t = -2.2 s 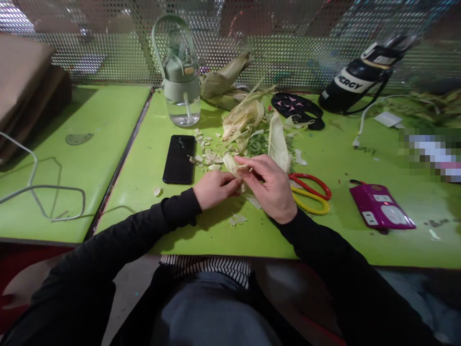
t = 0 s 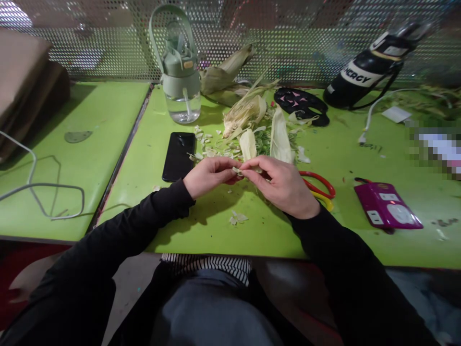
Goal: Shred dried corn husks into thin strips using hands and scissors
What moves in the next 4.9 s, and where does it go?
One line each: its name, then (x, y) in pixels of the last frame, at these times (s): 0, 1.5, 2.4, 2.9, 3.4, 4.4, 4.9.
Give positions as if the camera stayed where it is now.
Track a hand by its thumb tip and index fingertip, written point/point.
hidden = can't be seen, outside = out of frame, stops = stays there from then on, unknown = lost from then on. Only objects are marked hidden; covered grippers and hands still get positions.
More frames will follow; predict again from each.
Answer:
left hand: (237, 172)/(245, 171) (235, 174)/(241, 170) (237, 171)/(241, 164) (239, 171)/(242, 164) (240, 172)/(245, 164) (234, 170)/(235, 157) (230, 176)/(233, 160)
right hand: (243, 171)/(242, 171) (240, 175)/(241, 170) (242, 168)/(239, 170) (243, 169)/(240, 170) (244, 167)/(240, 167) (233, 174)/(236, 158) (238, 172)/(238, 168)

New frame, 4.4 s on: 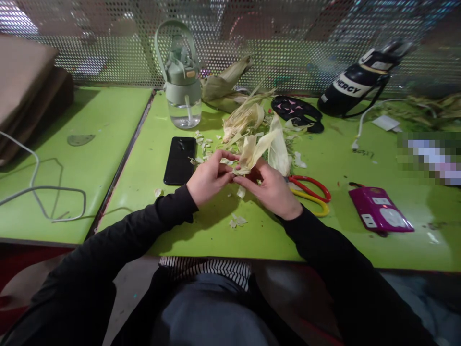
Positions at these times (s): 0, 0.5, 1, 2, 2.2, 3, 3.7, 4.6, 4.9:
knotted pale corn husk strips: (242, 167) (248, 171) (241, 172) (246, 173) (247, 174) (232, 161) (236, 167) (241, 164) (242, 165)
left hand: (233, 174)/(234, 162) (230, 179)/(233, 165) (242, 176)/(236, 179) (238, 178)/(247, 190) (241, 178)/(250, 187) (233, 170)/(239, 166) (241, 172)/(240, 170) (239, 163)/(239, 171) (240, 163)/(240, 172)
right hand: (233, 178)/(236, 162) (238, 176)/(238, 172) (230, 183)/(233, 175) (251, 165)/(252, 165) (255, 163)/(254, 163) (238, 174)/(240, 172) (247, 180)/(247, 179) (248, 166)/(242, 164) (249, 164)/(245, 164)

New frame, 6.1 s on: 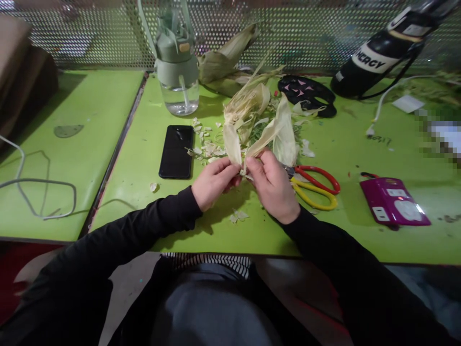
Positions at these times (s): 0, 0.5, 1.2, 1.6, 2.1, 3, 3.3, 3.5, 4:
knotted pale corn husk strips: (243, 168) (244, 166) (242, 165) (243, 166) (247, 169) (241, 167) (240, 164) (234, 157) (234, 159)
left hand: (241, 164)/(242, 173) (239, 157)/(243, 166) (240, 159)/(242, 165) (245, 166)/(244, 168) (249, 179)/(245, 181) (244, 172)/(243, 176) (237, 167)/(241, 168) (231, 161)/(237, 159) (234, 165)/(238, 160)
right hand: (250, 157)/(252, 166) (257, 155)/(257, 164) (253, 154)/(252, 163) (249, 157)/(252, 167) (242, 162)/(245, 169) (244, 161)/(243, 165) (248, 154)/(248, 157) (244, 157)/(246, 164) (242, 164)/(244, 167)

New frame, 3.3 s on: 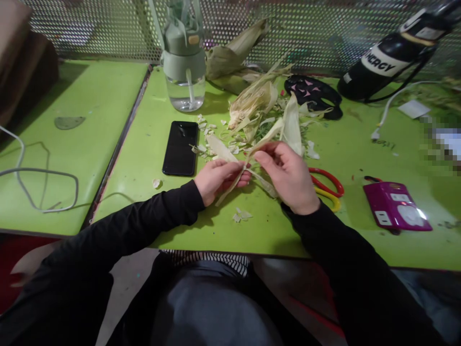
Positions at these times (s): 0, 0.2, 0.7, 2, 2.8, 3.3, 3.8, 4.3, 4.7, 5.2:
knotted pale corn husk strips: (245, 163) (240, 156) (239, 158) (249, 170) (240, 162) (243, 163) (238, 155) (240, 163) (241, 157) (239, 157)
left hand: (242, 166)/(247, 168) (236, 160)/(243, 158) (239, 164)/(244, 159) (247, 179)/(246, 179) (238, 166)/(239, 164) (245, 169)/(245, 169) (235, 153)/(240, 160) (243, 158)/(241, 169) (243, 157)/(242, 161) (247, 162)/(243, 164)
right hand: (255, 153)/(254, 156) (250, 156)/(252, 164) (248, 164)/(249, 166) (245, 163)/(249, 166) (240, 169)/(246, 161) (245, 163)/(245, 161) (251, 159)/(253, 157) (239, 181)/(231, 180) (243, 173)/(235, 170) (246, 162)/(246, 169)

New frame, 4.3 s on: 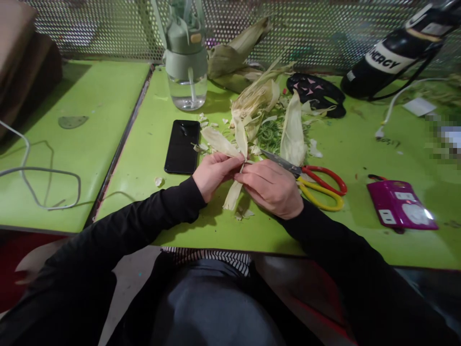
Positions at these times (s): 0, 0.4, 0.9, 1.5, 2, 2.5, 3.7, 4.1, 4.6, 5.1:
left hand: (246, 156)/(243, 166) (245, 155)/(245, 158) (249, 159)/(245, 162) (240, 153)/(246, 157) (250, 155)/(244, 157) (252, 159)/(247, 162) (243, 163)/(245, 164) (251, 166)/(248, 164) (241, 160)/(243, 160) (247, 167)/(246, 162)
right hand: (241, 179)/(233, 177) (245, 171)/(237, 167) (249, 160)/(248, 167) (250, 160)/(250, 162) (245, 172)/(239, 168) (238, 175)/(231, 173) (253, 166)/(251, 164) (251, 162)/(251, 164) (248, 161)/(249, 162) (247, 160)/(250, 162)

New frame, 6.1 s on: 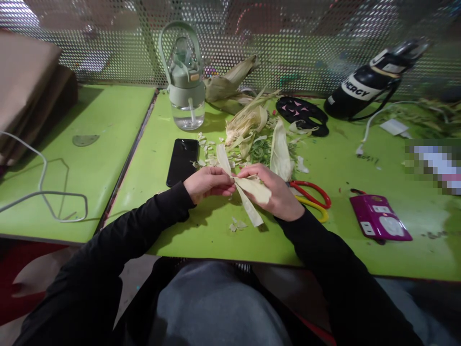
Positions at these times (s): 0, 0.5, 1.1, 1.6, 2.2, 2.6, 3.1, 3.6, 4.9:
left hand: (233, 181)/(235, 181) (235, 183)/(236, 183) (238, 184)/(236, 182) (239, 180)/(238, 178) (237, 186)/(237, 181) (243, 177)/(241, 183) (241, 178)/(238, 187) (242, 185)/(241, 194) (235, 183)/(238, 183)
right hand: (241, 186)/(239, 177) (241, 187)/(242, 179) (240, 178)/(242, 180) (240, 176)/(242, 176) (239, 180)/(237, 178) (242, 177)/(242, 178) (243, 173)/(243, 175) (251, 172)/(238, 166) (245, 180)/(244, 181)

